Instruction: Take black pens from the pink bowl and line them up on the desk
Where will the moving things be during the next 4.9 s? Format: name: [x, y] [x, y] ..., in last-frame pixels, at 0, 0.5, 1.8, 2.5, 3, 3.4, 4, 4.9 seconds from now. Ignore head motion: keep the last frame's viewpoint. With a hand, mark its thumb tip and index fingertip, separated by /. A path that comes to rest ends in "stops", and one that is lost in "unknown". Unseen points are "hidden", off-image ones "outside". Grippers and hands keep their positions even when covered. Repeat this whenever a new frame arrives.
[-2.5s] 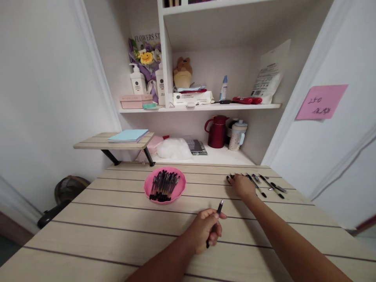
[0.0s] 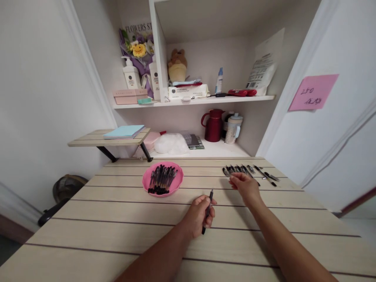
black gel pen: [208, 211] [208, 210] [222, 176] [227, 177] stops
black gel pen: hidden hidden hidden hidden [153, 180] [177, 180] [212, 217] [207, 213]
clear pen cap with black clip: hidden hidden hidden hidden hidden [183, 168] [223, 191] [217, 168]
left hand: [209, 197]/[214, 203] [210, 198]/[214, 203] [200, 191]/[206, 191] [199, 189]/[199, 186] [156, 181]/[154, 180] [179, 179]/[178, 181] [219, 212]/[214, 213] [211, 203]/[213, 204]
right hand: [230, 174]/[230, 177] [227, 180]/[228, 182] [227, 183]/[227, 184] [204, 205]/[206, 208] [202, 206]/[204, 208] [202, 195]/[204, 206] [224, 183]/[224, 191] [220, 173]/[217, 171]

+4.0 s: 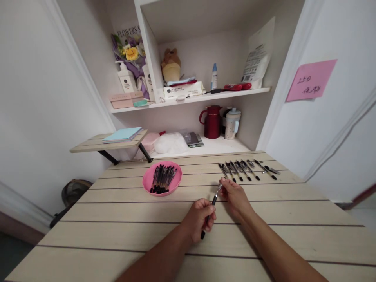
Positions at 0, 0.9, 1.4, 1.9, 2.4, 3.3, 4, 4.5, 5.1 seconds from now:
black gel pen: [210, 213] [205, 209] [203, 206] [204, 208] [203, 209] [204, 211] [204, 211] [204, 211] [202, 199]
clear pen cap with black clip: [220, 187] [216, 166] stops
left hand: [216, 208]/[212, 209] [209, 200]/[211, 200] [207, 197]/[205, 198] [210, 199]/[206, 201] [207, 198]/[206, 199] [208, 198]/[207, 199] [208, 199]/[209, 200] [208, 200]/[209, 201] [199, 191]/[199, 189]
right hand: [221, 179]/[222, 187] [219, 170]/[216, 168] [206, 182]/[204, 192] [211, 185]/[207, 194] [208, 185]/[205, 190] [207, 185]/[206, 191] [215, 179]/[212, 181] [221, 177]/[223, 178] [207, 203]/[211, 213]

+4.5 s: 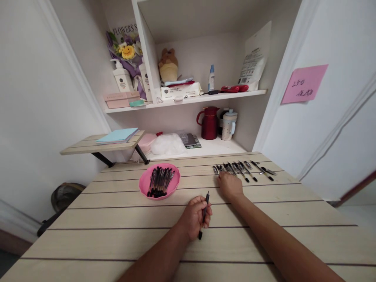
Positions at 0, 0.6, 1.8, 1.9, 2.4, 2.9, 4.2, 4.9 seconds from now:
black gel pen: [204, 215] [201, 203] [214, 174] [215, 174] [214, 174] stops
black gel pen: hidden hidden hidden hidden hidden hidden [150, 184] [175, 176]
left hand: [207, 204]/[209, 205] [198, 194]/[198, 192] [199, 195]/[201, 190] [199, 195]/[201, 190] [199, 194]/[201, 190] [200, 195]/[201, 191] [152, 187]/[151, 188] [176, 184]/[175, 181]
right hand: [220, 179]/[221, 180] [206, 207]/[211, 217] [219, 183]/[220, 185] [220, 183]/[220, 184] [218, 182]/[220, 184] [214, 189]/[215, 193] [200, 204]/[204, 205] [202, 195]/[204, 203]

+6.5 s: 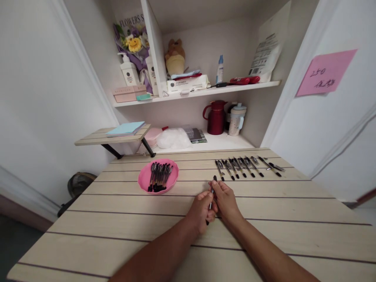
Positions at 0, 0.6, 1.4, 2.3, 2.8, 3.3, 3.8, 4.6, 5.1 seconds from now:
black gel pen: [211, 201] [214, 207] [204, 194] [205, 203] [206, 202] [204, 202] [205, 202] [203, 202] [195, 188]
clear pen cap with black clip: [214, 183] [234, 172] hidden [211, 165] stops
left hand: [215, 194]/[214, 200] [217, 198]/[222, 197] [205, 187]/[211, 188] [208, 186]/[209, 192] [208, 186]/[211, 192] [208, 187]/[211, 192] [208, 187]/[210, 193] [207, 188]/[210, 192] [194, 179]/[197, 181]
right hand: [213, 181]/[211, 187] [237, 169]/[232, 169] [213, 167]/[212, 164] [205, 176]/[208, 184] [207, 177]/[206, 183] [207, 176]/[205, 183] [208, 176]/[207, 181] [214, 172]/[217, 173] [206, 200]/[212, 210]

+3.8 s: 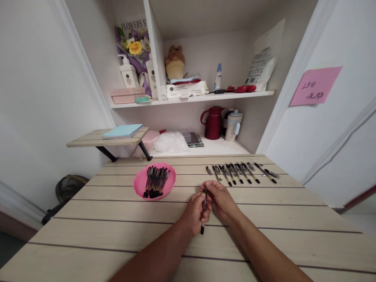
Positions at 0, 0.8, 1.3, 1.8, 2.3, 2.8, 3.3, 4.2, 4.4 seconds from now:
black gel pen: [204, 211] [202, 211] [194, 195] [198, 181] [209, 174] [209, 175] [208, 174] [211, 175] [210, 178]
left hand: [206, 194]/[209, 199] [205, 195]/[208, 199] [192, 185]/[195, 187] [185, 183]/[195, 183] [187, 184]/[198, 183] [188, 184]/[198, 184] [188, 184]/[196, 183] [189, 184]/[195, 185] [189, 183]/[190, 183]
right hand: [206, 183]/[205, 187] [212, 177]/[215, 179] [204, 208]/[210, 218] [208, 193]/[208, 199] [213, 184]/[213, 183] [210, 184]/[211, 182] [208, 191]/[206, 189] [210, 194]/[208, 192] [201, 201]/[200, 203]

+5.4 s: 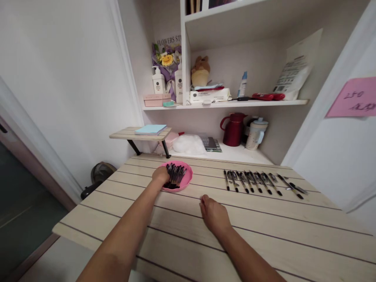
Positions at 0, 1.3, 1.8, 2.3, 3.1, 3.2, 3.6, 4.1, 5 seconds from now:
black gel pen: [167, 176] [220, 206] [211, 203] [210, 201] [211, 206] stops
clear pen cap with black clip: hidden [226, 195] [225, 172] [220, 171] stops
left hand: [172, 172]/[169, 170] [224, 205]/[227, 209] [215, 195]/[217, 196] [213, 192]/[216, 194] [216, 192]/[216, 198] [215, 192]/[216, 198] [214, 192]/[216, 198] [215, 193]/[217, 199] [215, 195]/[218, 200]
right hand: [203, 204]/[203, 205] [230, 183]/[226, 184] [225, 174]/[226, 175] [220, 172]/[220, 173] [216, 182]/[216, 190] [216, 182]/[215, 188] [217, 182]/[214, 188] [217, 183]/[214, 189] [224, 180]/[223, 180]

